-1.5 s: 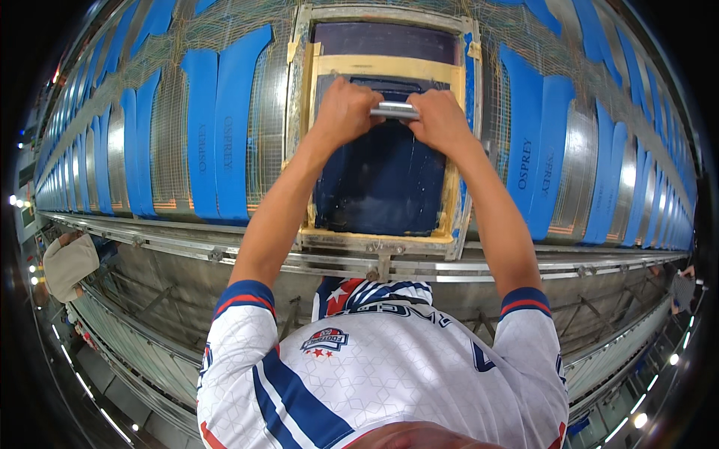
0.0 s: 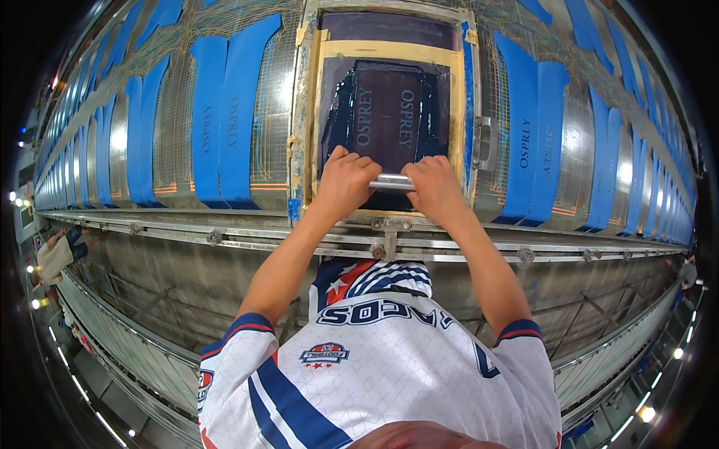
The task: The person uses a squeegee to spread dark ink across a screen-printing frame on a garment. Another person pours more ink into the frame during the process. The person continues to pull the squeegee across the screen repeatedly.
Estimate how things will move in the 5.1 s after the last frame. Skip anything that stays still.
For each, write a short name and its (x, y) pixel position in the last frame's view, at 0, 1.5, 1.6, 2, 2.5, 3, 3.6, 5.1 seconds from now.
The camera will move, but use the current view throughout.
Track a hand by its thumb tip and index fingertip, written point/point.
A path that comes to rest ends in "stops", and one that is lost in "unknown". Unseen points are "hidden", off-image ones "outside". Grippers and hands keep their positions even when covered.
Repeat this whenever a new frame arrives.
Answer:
metal-handled squeegee: (390, 182) (367, 187) (372, 182) (390, 150) (359, 192) (361, 117) (358, 109) (359, 181)
screen-printing frame: (385, 112) (385, 128) (391, 125) (405, 94) (364, 118) (358, 123) stops
left hand: (371, 182)/(373, 175) (360, 184)/(368, 175) (359, 185)/(365, 178) (381, 158)/(382, 148) (346, 197)/(345, 189) (349, 125)/(345, 118) (350, 120)/(345, 110) (343, 183)/(342, 177)
right hand: (407, 189)/(410, 178) (474, 115)/(478, 123) (469, 116)/(472, 125) (487, 106)/(486, 113) (454, 102)/(454, 108) (444, 110)/(452, 112) (376, 119)/(380, 110) (377, 187)/(373, 176)

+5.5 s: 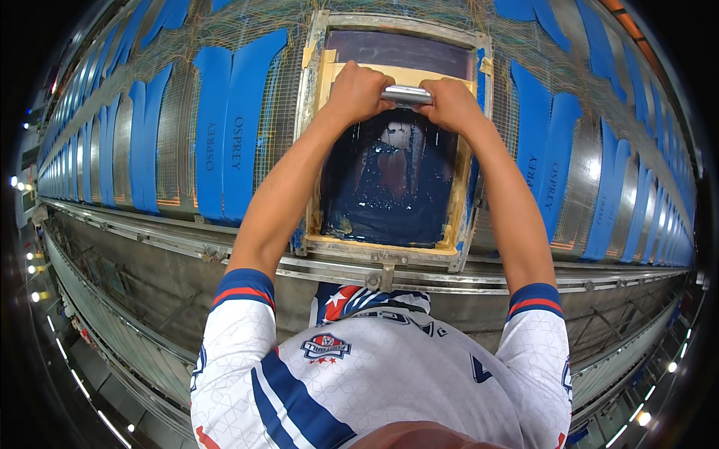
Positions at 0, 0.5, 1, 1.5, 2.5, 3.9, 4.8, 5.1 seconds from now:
metal-handled squeegee: (403, 95) (398, 160) (388, 211) (301, 194) (261, 127) (268, 84) (263, 102) (266, 89)
screen-printing frame: (393, 137) (393, 137) (388, 136) (322, 125) (283, 131) stops
left hand: (392, 105)/(387, 92) (382, 166)/(379, 158) (367, 211)/(380, 195) (285, 202)/(288, 191) (252, 135)/(246, 128) (261, 96)/(255, 87) (255, 115)/(251, 106) (258, 102)/(254, 92)
right hand: (419, 107)/(422, 98) (417, 170)/(416, 161) (495, 142)/(498, 148) (416, 125)/(419, 129) (332, 110)/(348, 105) (279, 93)/(285, 84) (274, 112)/(279, 101) (275, 97)/(281, 88)

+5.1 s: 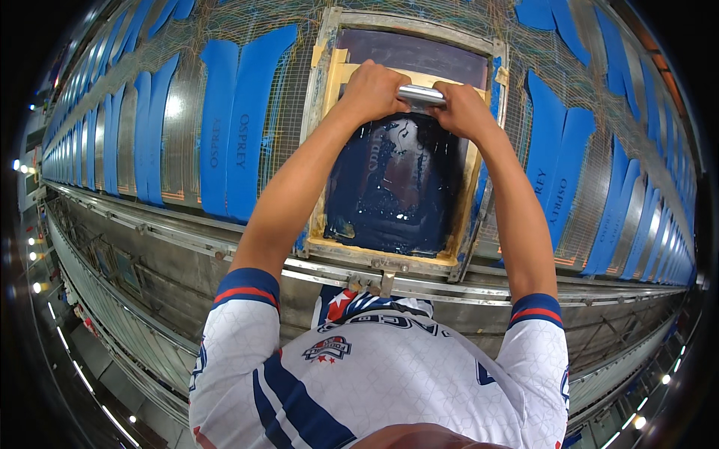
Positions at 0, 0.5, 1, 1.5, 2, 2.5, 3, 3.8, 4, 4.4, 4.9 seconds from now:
metal-handled squeegee: (418, 95) (395, 223) (402, 218) (260, 187) (247, 199) (253, 90) (245, 200) (257, 101) (245, 188) (251, 148) (260, 94)
screen-printing frame: (404, 139) (404, 139) (414, 134) (298, 116) (286, 120) (271, 130) stops
left hand: (405, 106)/(401, 94) (379, 219)/(380, 216) (377, 220)/(383, 210) (255, 192)/(250, 186) (242, 205)/(236, 198) (247, 102)/(243, 93) (238, 199)/(232, 196) (249, 110)/(244, 104) (234, 187)/(232, 184) (243, 154)/(237, 148) (254, 104)/(248, 96)
right hand: (430, 108)/(436, 99) (404, 235)/(411, 219) (509, 152)/(510, 157) (375, 117)/(383, 119) (350, 118)/(359, 123) (255, 97)/(268, 82) (260, 202)/(256, 194) (267, 109)/(271, 100) (263, 193)/(258, 184) (262, 154)/(263, 145) (267, 101)/(272, 92)

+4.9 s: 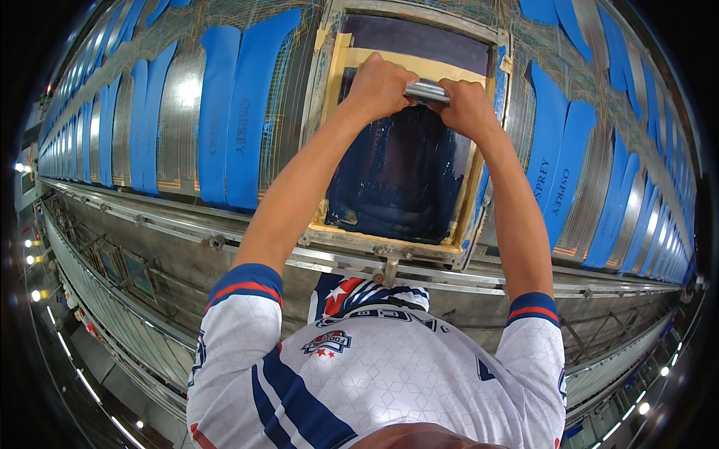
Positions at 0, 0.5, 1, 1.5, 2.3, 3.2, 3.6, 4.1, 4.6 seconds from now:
metal-handled squeegee: (425, 92) (402, 205) (395, 204) (237, 188) (247, 76) (254, 85) (256, 78) (244, 165) (259, 71)
screen-printing frame: (407, 130) (407, 130) (410, 121) (270, 109) (254, 115) stops
left hand: (413, 101)/(408, 91) (379, 204)/(387, 198) (369, 201)/(374, 197) (230, 187)/(226, 187) (241, 88)/(233, 80) (246, 98)/(240, 90) (247, 92)/(243, 84) (235, 171)/(229, 165) (250, 83)/(245, 75)
right hand: (432, 104)/(440, 94) (455, 172)/(473, 153) (519, 131)/(516, 141) (350, 96)/(357, 105) (253, 83)/(269, 72) (263, 94)/(271, 84) (265, 88)/(273, 79) (259, 170)/(260, 163) (267, 79)/(276, 69)

